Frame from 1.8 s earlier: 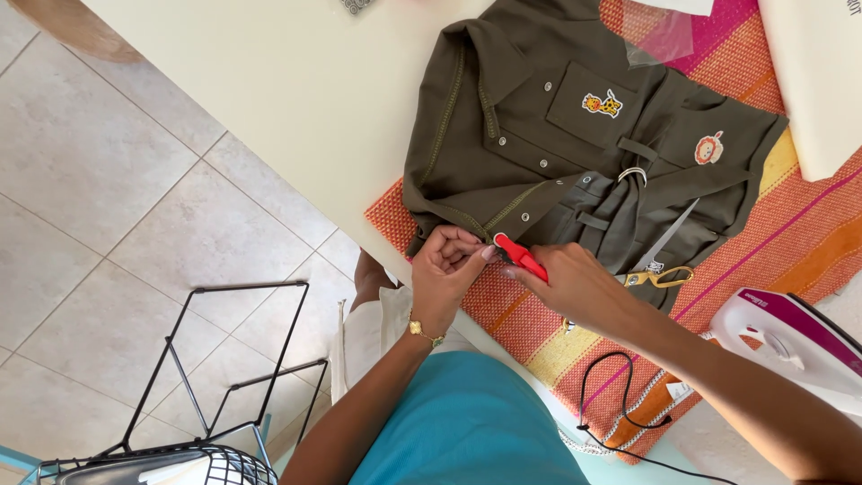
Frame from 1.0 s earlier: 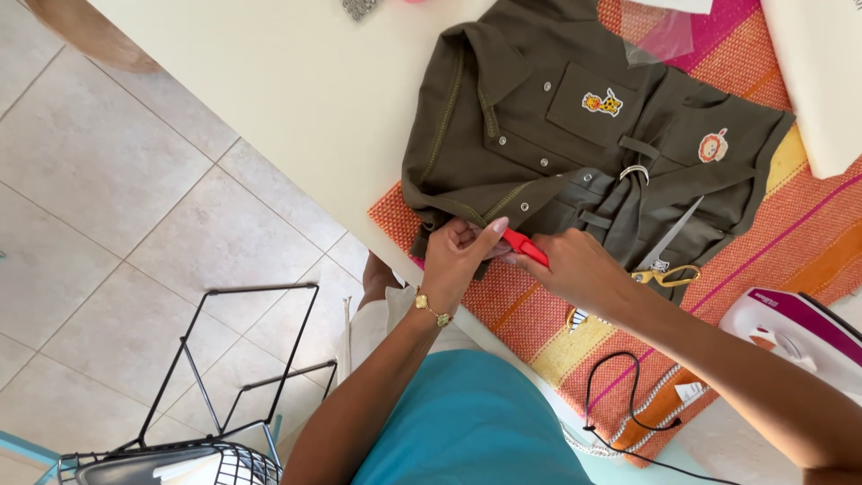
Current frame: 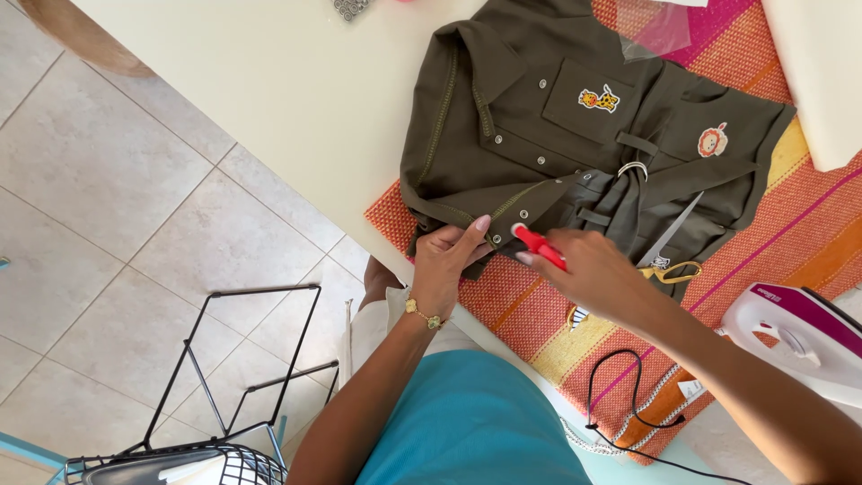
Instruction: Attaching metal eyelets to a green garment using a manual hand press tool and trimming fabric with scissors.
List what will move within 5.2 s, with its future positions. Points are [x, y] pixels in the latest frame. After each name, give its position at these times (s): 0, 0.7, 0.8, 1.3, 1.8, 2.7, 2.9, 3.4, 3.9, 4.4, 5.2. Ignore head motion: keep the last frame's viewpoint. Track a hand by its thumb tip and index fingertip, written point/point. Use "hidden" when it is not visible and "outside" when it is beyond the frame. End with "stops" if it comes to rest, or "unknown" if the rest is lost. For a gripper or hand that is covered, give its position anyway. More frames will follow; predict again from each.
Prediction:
red snap press pliers: [541, 248] [568, 236] stops
left hand: [484, 225]/[484, 240] [489, 234]/[483, 243] [490, 233]/[486, 240] [495, 241]/[486, 239] [500, 251]/[488, 256] [503, 255]/[486, 256] [502, 255]/[485, 256] [498, 258]/[487, 256] [511, 254]/[490, 254] [508, 251]/[490, 256] [493, 258]/[476, 263]
right hand: [530, 264]/[545, 275] [491, 250]/[493, 233] [493, 247]/[494, 231] [502, 245]/[499, 240] [508, 247]/[506, 241] [507, 248]/[504, 239] [507, 247]/[504, 240] [508, 247]/[504, 240] [506, 249]/[506, 239] [507, 251]/[506, 241] [502, 256]/[503, 244]

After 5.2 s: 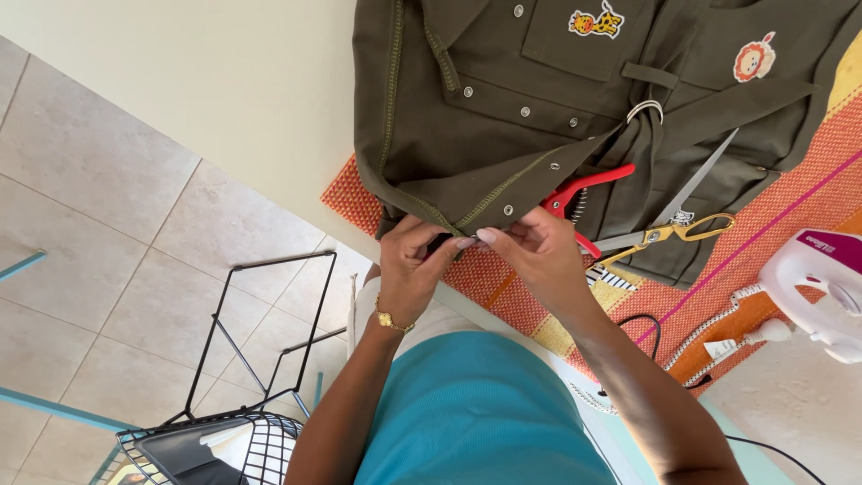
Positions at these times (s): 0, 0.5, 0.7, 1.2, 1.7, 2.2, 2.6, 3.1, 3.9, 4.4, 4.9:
gold-handled scissors: [656, 234] [656, 234] [656, 234] [646, 237] [806, 304] [622, 324] [633, 266] [625, 191] [632, 196] [625, 216] [623, 215]
left hand: [471, 239]/[454, 245] [461, 238]/[455, 235] [458, 240]/[454, 233] [463, 239]/[449, 241] [462, 228]/[464, 224] [480, 174]/[491, 171] [478, 192]/[476, 200] [484, 198]/[475, 209] stops
right hand: [481, 237]/[482, 221] [477, 235]/[473, 221] [526, 249]/[521, 240] [664, 234]/[655, 212] [844, 283]/[851, 264] [592, 338]/[545, 354] [575, 270]/[568, 285] [569, 199]/[571, 201] [564, 205]/[560, 213] [536, 217]/[539, 220] [538, 215]/[536, 215]

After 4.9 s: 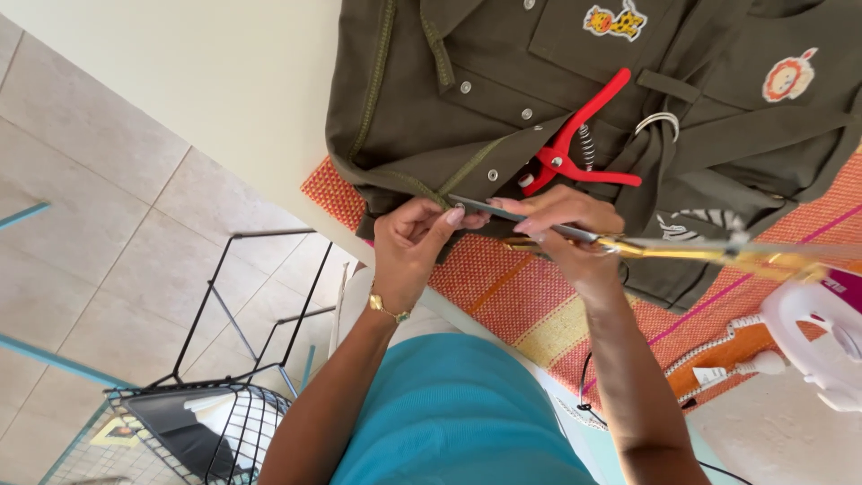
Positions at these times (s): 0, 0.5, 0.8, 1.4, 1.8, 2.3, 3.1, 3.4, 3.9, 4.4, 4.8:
gold-handled scissors: [613, 244] [586, 259] [541, 239] [538, 233] [535, 229] [526, 223] [528, 243] [532, 244] [545, 252] [552, 268] [545, 255]
left hand: [472, 207]/[464, 217] [475, 216]/[464, 229] [465, 219]/[455, 232] [461, 223]/[449, 234] [458, 222]/[446, 235] [456, 219]/[446, 236] [456, 221]/[443, 240] [458, 223]/[445, 238] [453, 225]/[453, 238] [449, 231]/[455, 239] [460, 226]/[462, 234]
right hand: [524, 232]/[523, 231] [573, 268]/[549, 303] [536, 258]/[546, 281] [527, 236]/[556, 261] [519, 242]/[544, 261] [509, 234]/[544, 278] [504, 250]/[542, 272] [523, 255]/[555, 271] [551, 255]/[560, 270] [549, 265]/[542, 281] [532, 255]/[529, 270]

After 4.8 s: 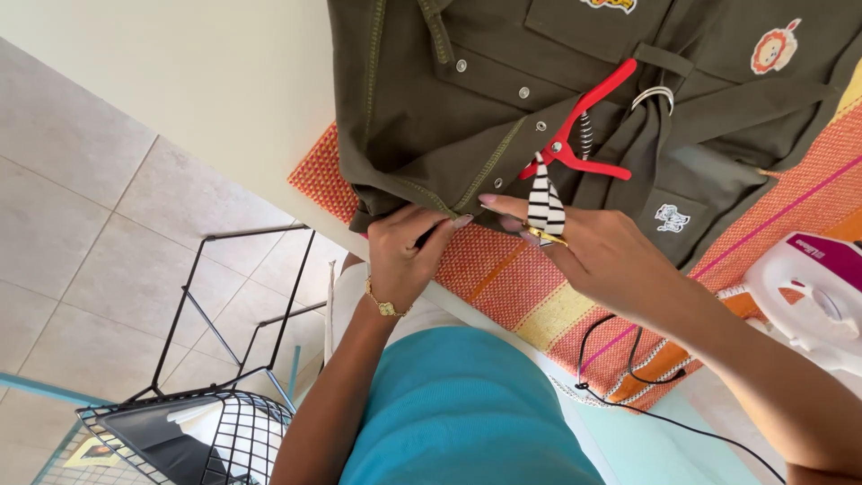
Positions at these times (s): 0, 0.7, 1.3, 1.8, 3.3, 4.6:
gold-handled scissors: [550, 237] [538, 228] [540, 223] [535, 226] [537, 231] [508, 225]
olive green garment: [576, 81] [572, 81] [569, 81] [570, 83] [594, 75] [581, 76]
left hand: [459, 212]/[461, 221] [460, 212]/[456, 223] [458, 212]/[449, 228] [458, 217]/[451, 230] [454, 201]/[453, 200] [443, 209]/[436, 221]
right hand: [536, 238]/[533, 254] [530, 240]/[522, 250] [536, 232]/[508, 237] [525, 237]/[527, 252] [507, 254]/[528, 276] [525, 222]/[536, 245]

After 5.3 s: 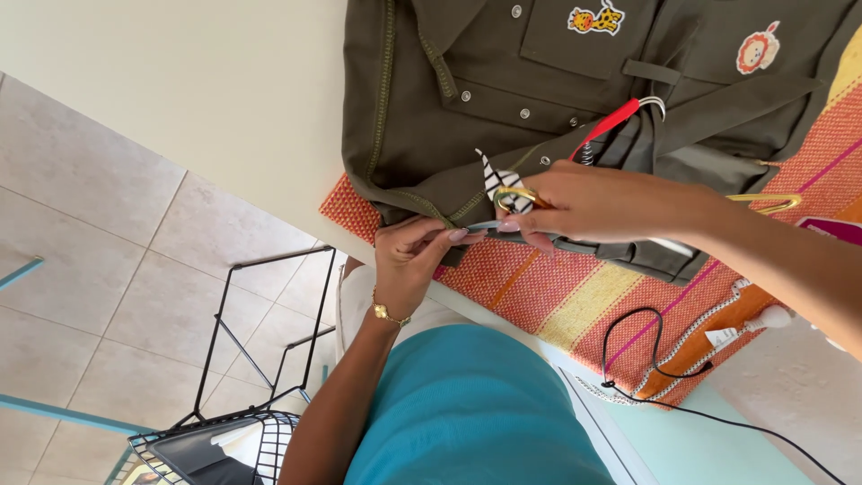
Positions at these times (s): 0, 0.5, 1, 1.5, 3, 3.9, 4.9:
gold-handled scissors: [528, 213] [536, 249] [536, 234] [538, 230] [582, 279] [598, 262] [598, 262]
left hand: [462, 229]/[455, 243] [458, 232]/[447, 243] [462, 235]/[452, 244] [460, 234]/[451, 244] [470, 224]/[464, 229] [474, 228]/[473, 226] [473, 226]/[472, 227]
right hand: [511, 222]/[549, 249] [531, 246]/[530, 252] [534, 246]/[540, 248] [523, 247]/[541, 270] [529, 299]/[524, 277] [482, 215]/[488, 207] [488, 218]/[488, 214]

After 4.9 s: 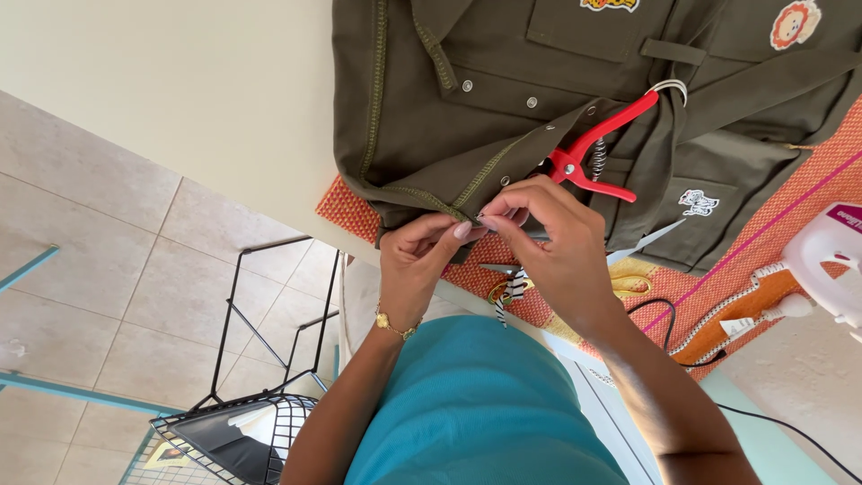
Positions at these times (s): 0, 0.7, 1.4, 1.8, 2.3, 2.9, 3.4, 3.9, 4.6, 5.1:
red snap press pliers: [579, 164] [579, 164] [579, 164] [579, 164] [579, 164] [537, 261] [508, 249] [508, 243] stops
left hand: [474, 224]/[472, 225] [474, 226]/[466, 226] [472, 224]/[462, 231] [465, 226]/[456, 232] [469, 235]/[463, 242] [477, 241]/[469, 242] [471, 238]/[461, 239] [465, 240]/[456, 243] [448, 226]/[447, 228] [449, 225]/[447, 229]
right hand: [488, 218]/[488, 214] [476, 208]/[479, 205] [478, 213]/[486, 185] [479, 216]/[492, 198] [590, 212]/[612, 108] [552, 296]/[544, 270] [509, 271]/[537, 260] [522, 264]/[541, 265] [516, 269]/[541, 272] [508, 267]/[531, 274]

